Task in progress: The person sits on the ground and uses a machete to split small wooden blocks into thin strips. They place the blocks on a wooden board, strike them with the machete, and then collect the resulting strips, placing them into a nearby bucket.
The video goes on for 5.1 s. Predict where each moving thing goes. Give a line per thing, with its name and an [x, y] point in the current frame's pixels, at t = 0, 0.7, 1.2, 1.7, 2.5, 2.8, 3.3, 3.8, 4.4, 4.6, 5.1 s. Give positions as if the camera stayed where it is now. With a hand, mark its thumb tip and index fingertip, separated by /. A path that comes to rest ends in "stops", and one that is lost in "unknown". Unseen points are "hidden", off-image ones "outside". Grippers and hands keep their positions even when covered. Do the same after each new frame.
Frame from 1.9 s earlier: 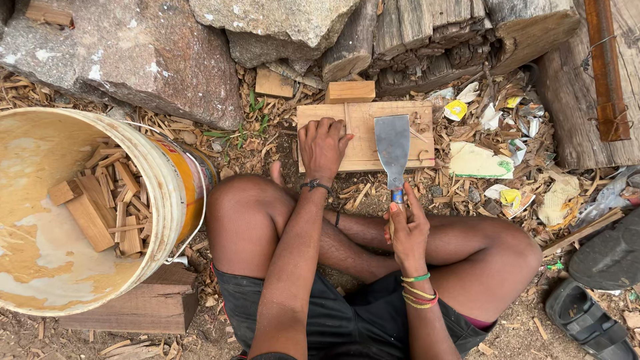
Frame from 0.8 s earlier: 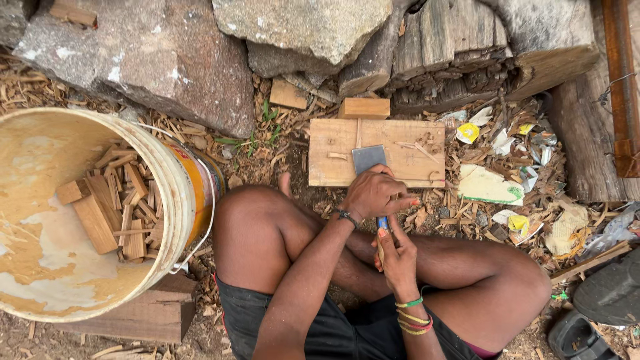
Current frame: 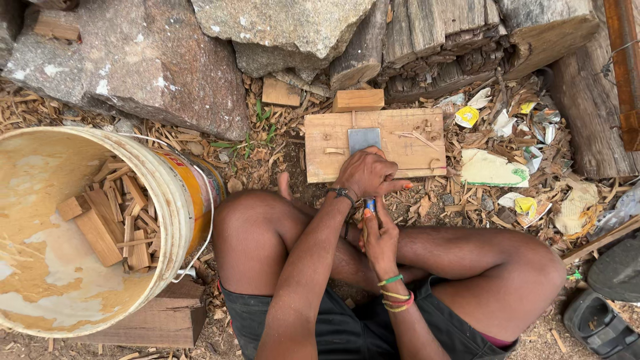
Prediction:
wide-bladed chisel with wooden handle: [368, 184] [360, 170] [502, 198] [463, 211] [399, 189] [398, 191] [405, 188] [390, 194] [374, 194] [366, 196] [371, 198]
thin wooden strip: [354, 125] [357, 131] [359, 135] [368, 219] outside outside hidden hidden hidden hidden hidden
long wooden stick: [602, 241] [602, 241] [602, 241] [602, 241] [602, 241] [602, 241] [602, 241] [602, 241] [569, 285] hidden hidden
left hand: [409, 192]/[382, 184] [404, 173]/[388, 161] [376, 151]/[350, 134] [362, 243]/[346, 238] [525, 21]/[502, 13] outside [530, 16]/[514, 7] [379, 215]/[379, 208] [386, 212]/[379, 214] [377, 211]/[372, 217] [380, 209]/[377, 213]
right hand: [368, 217]/[379, 196] [362, 201]/[373, 181] [485, 222]/[504, 208] [454, 239]/[471, 215] [392, 220]/[410, 195] [388, 217]/[404, 193] [390, 220]/[416, 196] [401, 250]/[402, 227] [520, 333]/[501, 328] outside outside

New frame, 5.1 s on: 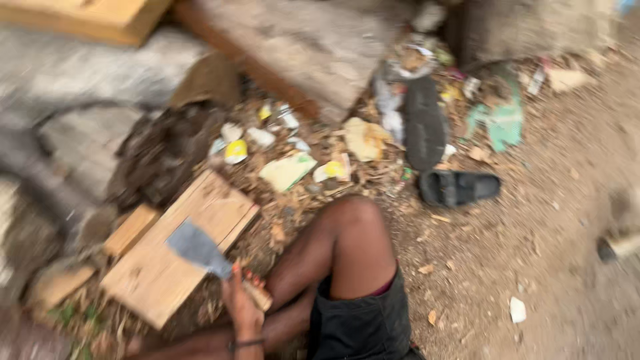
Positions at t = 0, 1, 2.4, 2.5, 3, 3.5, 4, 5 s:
wide-bladed chisel with wooden handle: [220, 266] [203, 259] [213, 259] [208, 260] [205, 264] [207, 258] [203, 248] [216, 259]
thin wooden strip: hidden hidden hidden hidden outside [88, 345] [162, 220] [156, 231]
left hand: [234, 266]/[239, 268] [213, 264]/[225, 254] outside outside outside [146, 277]/[139, 286] [153, 222]/[150, 234] [170, 247]/[122, 242]
right hand: [507, 285]/[506, 302] [227, 283]/[234, 278] [237, 275]/[242, 276] [235, 276]/[240, 277] [230, 280]/[235, 282] [228, 276]/[231, 279] [220, 270]/[223, 272] [236, 281]/[231, 255]

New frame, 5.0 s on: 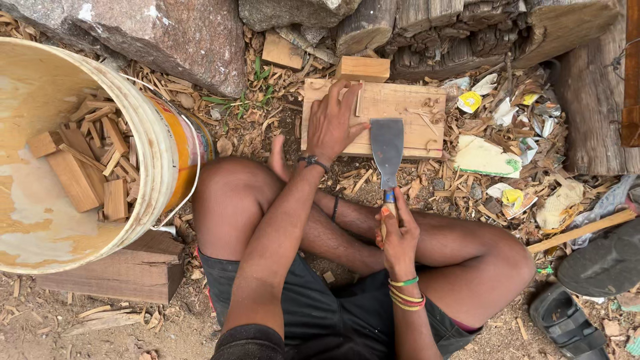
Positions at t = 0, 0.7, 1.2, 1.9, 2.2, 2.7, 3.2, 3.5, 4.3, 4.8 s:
wide-bladed chisel with wooden handle: [388, 177] [365, 179] [366, 177] [368, 173] [366, 171] [365, 163] [366, 143] [367, 146] [438, 162] [400, 169]
left hand: [368, 128]/[355, 85] [406, 179]/[387, 176] [405, 175]/[388, 171] [410, 175]/[384, 169] [409, 171]/[382, 166] [408, 164]/[382, 156] [413, 147]/[384, 142] [411, 146]/[398, 133] [358, 130]/[350, 104] [357, 128]/[347, 108]
right hand: [384, 209]/[396, 187] [364, 215]/[376, 194] [367, 212]/[376, 192] [365, 207]/[375, 187] [366, 206]/[375, 186] [361, 196]/[373, 178] [360, 174]/[372, 158] [360, 174]/[372, 157] [428, 188]/[443, 169] [398, 198]/[409, 178]

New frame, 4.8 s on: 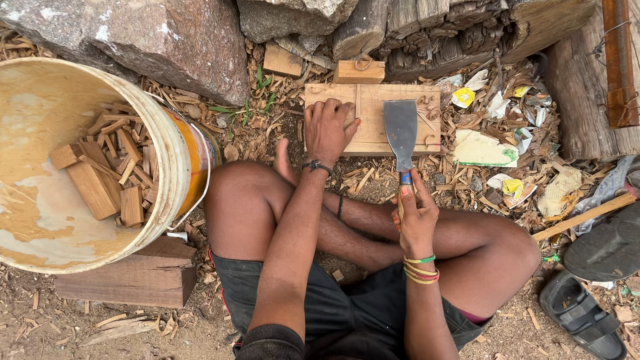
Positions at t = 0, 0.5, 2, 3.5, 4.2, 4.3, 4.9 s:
wide-bladed chisel with wooden handle: [403, 160] [393, 169] [376, 171] [369, 170] stops
left hand: [359, 123]/[349, 105] [375, 123]/[356, 88] [413, 171]/[392, 168] [406, 168]/[388, 166] [405, 170]/[389, 167] [405, 172]/[385, 169] [400, 166]/[388, 163]
right hand: [403, 188]/[412, 168] [393, 199]/[402, 179] [384, 198]/[386, 182] [370, 200]/[376, 184] [370, 202]/[378, 186] [367, 202]/[375, 186] [366, 199]/[373, 182]

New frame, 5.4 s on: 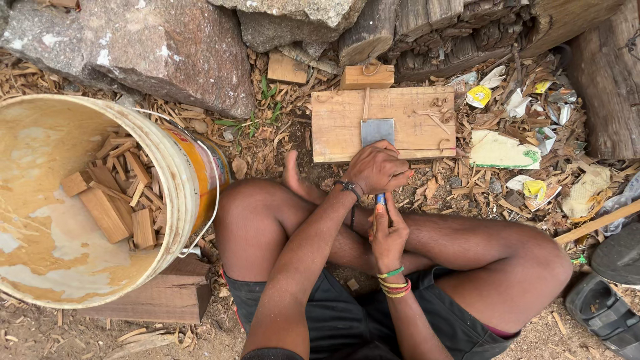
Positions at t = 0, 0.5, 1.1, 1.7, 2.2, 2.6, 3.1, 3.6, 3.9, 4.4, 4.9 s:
wide-bladed chisel with wooden handle: [379, 179] [377, 181] [377, 180] [377, 175] [377, 179] [372, 179] [376, 154] [419, 165] [389, 190] [389, 182] [380, 158]
left hand: [412, 175]/[397, 173] [411, 177]/[398, 174] [412, 177]/[396, 175] [415, 175]/[396, 171] [414, 171]/[395, 164] [409, 171]/[391, 166] [413, 145]/[401, 138] [414, 178]/[408, 156] [428, 187]/[412, 183] [425, 180]/[404, 179] [416, 155]/[392, 153]
right hand: [378, 209]/[386, 191] [377, 209]/[384, 190] [377, 208]/[383, 189] [377, 204]/[383, 186] [375, 206]/[382, 186] [373, 204]/[380, 186] [377, 182]/[382, 165] [417, 195]/[425, 177] [396, 217]/[401, 200] [395, 212]/[399, 194] [381, 186]/[386, 169]

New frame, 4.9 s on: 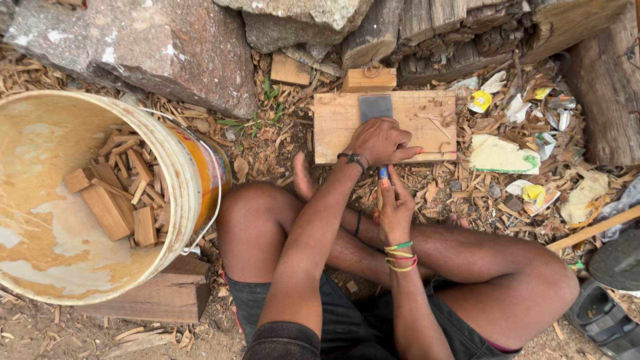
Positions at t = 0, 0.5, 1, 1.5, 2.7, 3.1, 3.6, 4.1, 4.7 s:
wide-bladed chisel with wooden handle: [382, 155] [373, 153] [427, 165] [417, 183] [401, 180] [387, 188] [388, 187] [387, 187] [382, 180]
left hand: [418, 152]/[394, 150] [398, 140]/[392, 128] [369, 136]/[364, 111] [366, 130]/[357, 116] [391, 138]/[377, 110] [426, 188]/[407, 184] [425, 188]/[404, 184] [425, 186]/[405, 183] [420, 178]/[394, 177]
right hand: [383, 183]/[388, 166] [378, 180]/[380, 164] [419, 190]/[431, 173] [415, 215]/[426, 194] [401, 212]/[411, 192] [394, 218]/[399, 199] [396, 216]/[400, 198] [396, 214]/[399, 197] [388, 210]/[394, 192]

